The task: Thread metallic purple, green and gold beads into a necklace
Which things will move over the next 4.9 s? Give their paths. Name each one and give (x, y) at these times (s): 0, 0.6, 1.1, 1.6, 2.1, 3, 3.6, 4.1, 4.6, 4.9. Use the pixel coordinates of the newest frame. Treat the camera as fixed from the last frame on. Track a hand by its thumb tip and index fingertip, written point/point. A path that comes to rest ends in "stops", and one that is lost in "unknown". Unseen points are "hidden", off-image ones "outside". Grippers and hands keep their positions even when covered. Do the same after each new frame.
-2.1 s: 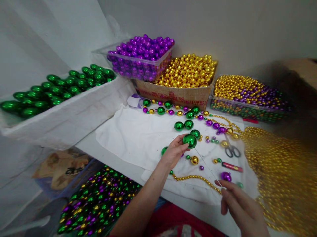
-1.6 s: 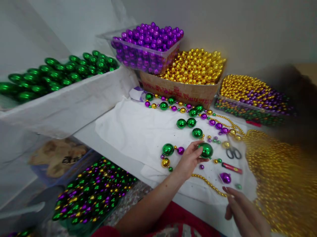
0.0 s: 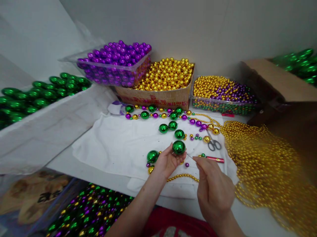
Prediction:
large green bead: (179, 148) (179, 148) (178, 154) (187, 170) (191, 169) stops
small gold bead: (199, 157) (199, 157) (199, 157) (199, 157) (199, 157) (180, 141) (178, 141) (176, 141) (176, 142) (190, 155)
long beading needle: (190, 156) (186, 151) (190, 161) (186, 140) (215, 146) (197, 161) (196, 164) (192, 161) (194, 162) (193, 157)
left hand: (174, 144)/(179, 145) (174, 143)/(179, 145) (175, 145)/(182, 145) (189, 142)/(198, 143) (197, 152)/(199, 153) (179, 142)/(181, 139) (178, 142)/(180, 140) (175, 142)/(177, 140) (176, 142)/(177, 141) (190, 153)/(191, 150)
right hand: (202, 170)/(195, 159) (192, 159)/(185, 152) (191, 166)/(192, 163) (195, 169)/(195, 162) (228, 171)/(224, 164) (213, 178)/(209, 177) (212, 180)/(209, 179) (210, 180)/(207, 180) (209, 183)/(206, 182) (201, 172)/(199, 173)

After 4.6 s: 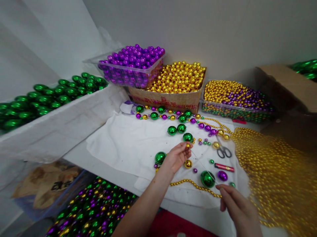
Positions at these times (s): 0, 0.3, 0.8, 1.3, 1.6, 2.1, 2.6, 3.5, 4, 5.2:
small gold bead: (188, 145) (203, 159) (205, 170) (208, 183) stops
medium purple bead: (222, 176) (222, 176) (224, 175) (225, 175) (220, 166) (184, 146) (201, 158) (196, 153) (194, 149) (183, 140)
long beading needle: (204, 167) (204, 163) (206, 146) (238, 164) (237, 157) (254, 119) (239, 133) hidden hidden (205, 164)
left hand: (186, 145)/(187, 144) (201, 157)/(201, 155) (218, 165)/(216, 167) (229, 176)/(230, 172) (224, 168)/(226, 164) (182, 145)/(186, 142) (202, 155)/(204, 153) (194, 151)/(196, 146) (190, 148)/(193, 146) (179, 141)/(181, 139)
right hand: (221, 191)/(216, 190) (212, 179)/(209, 180) (217, 176)/(212, 175) (250, 187)/(241, 182) (248, 185)/(243, 180) (249, 161)/(248, 153) (243, 163)/(241, 156) unknown

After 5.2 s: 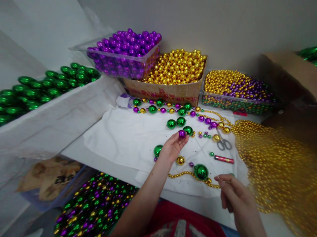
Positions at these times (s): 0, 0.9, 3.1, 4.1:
medium purple bead: (182, 134) (177, 136) (165, 134) (157, 131)
long beading needle: (206, 158) (213, 159) hidden hidden
left hand: (179, 135)/(181, 133) (174, 134)/(178, 132) (162, 133)/(166, 129) (153, 132)/(158, 127)
right hand: (220, 180)/(216, 180) (228, 178)/(224, 176) (232, 173)/(228, 169) unknown

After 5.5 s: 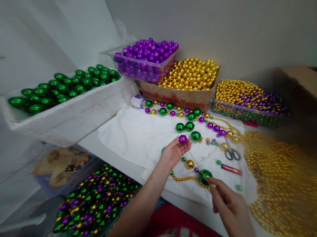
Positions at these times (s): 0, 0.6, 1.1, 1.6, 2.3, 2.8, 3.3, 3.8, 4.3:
medium purple bead: (183, 140) (186, 140) (187, 140) (187, 141) (193, 146) (194, 147) (193, 147) (192, 147) (196, 146)
long beading needle: (197, 165) (199, 161) (201, 159) (204, 157) (202, 155) (204, 151) (203, 151) (200, 149) (199, 150)
left hand: (179, 138)/(186, 138) (184, 140)/(189, 136) (185, 140)/(190, 135) (185, 140)/(188, 142) (189, 143)/(195, 147) (190, 143)/(196, 148) (189, 144)/(194, 148) (188, 144)/(194, 147) (191, 144)/(197, 145)

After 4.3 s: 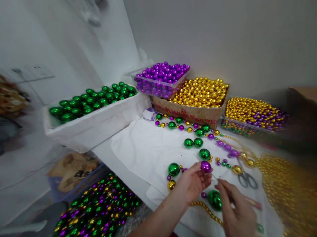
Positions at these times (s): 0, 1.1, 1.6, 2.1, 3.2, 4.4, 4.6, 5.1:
medium purple bead: (206, 167) (236, 220) stops
small green bead: (260, 228) (260, 228) (260, 228) (260, 228) (245, 188) (214, 161) (214, 163) (216, 166)
long beading needle: (209, 171) (248, 171) (267, 183) hidden (269, 197) (233, 187) (227, 186) (228, 189)
left hand: (201, 162)/(206, 165) (228, 174)/(230, 169) (232, 207)/(234, 199) (230, 197)/(233, 192) (245, 188)/(249, 187) (213, 163)/(212, 158) (213, 164)/(213, 158) (217, 170)/(215, 164)
right hand: (219, 187)/(217, 182) (260, 190)/(251, 186) (306, 227)/(288, 211) (300, 230)/(282, 218) (291, 232)/(278, 215) unknown

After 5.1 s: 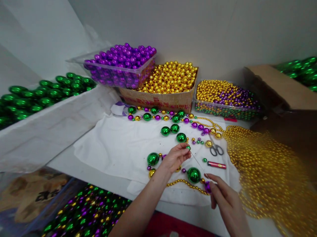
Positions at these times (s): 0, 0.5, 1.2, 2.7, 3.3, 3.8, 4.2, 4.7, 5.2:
small green bead: (188, 148) (207, 167) (211, 175) stops
medium gold bead: (209, 144) (209, 144) (209, 143) (183, 142) (188, 144) (188, 145) (182, 133) (191, 146) hidden
long beading needle: (199, 165) (199, 155) (225, 156) (197, 162) (202, 164) (200, 163) (191, 148) (177, 131) (200, 145)
left hand: (189, 151)/(188, 146) (206, 162)/(206, 161) (214, 148)/(215, 146) (182, 143)/(181, 139) (190, 147)/(187, 140) (186, 144)/(187, 142) (180, 134)/(181, 129) (188, 141)/(190, 141) (203, 146)/(203, 148)
right hand: (209, 181)/(204, 175) (210, 173)/(207, 162) (229, 170)/(226, 170) (212, 183)/(208, 180) (212, 179)/(208, 175) (210, 180)/(207, 176) (198, 161)/(198, 160) (196, 156)/(198, 144) (204, 160)/(201, 155)

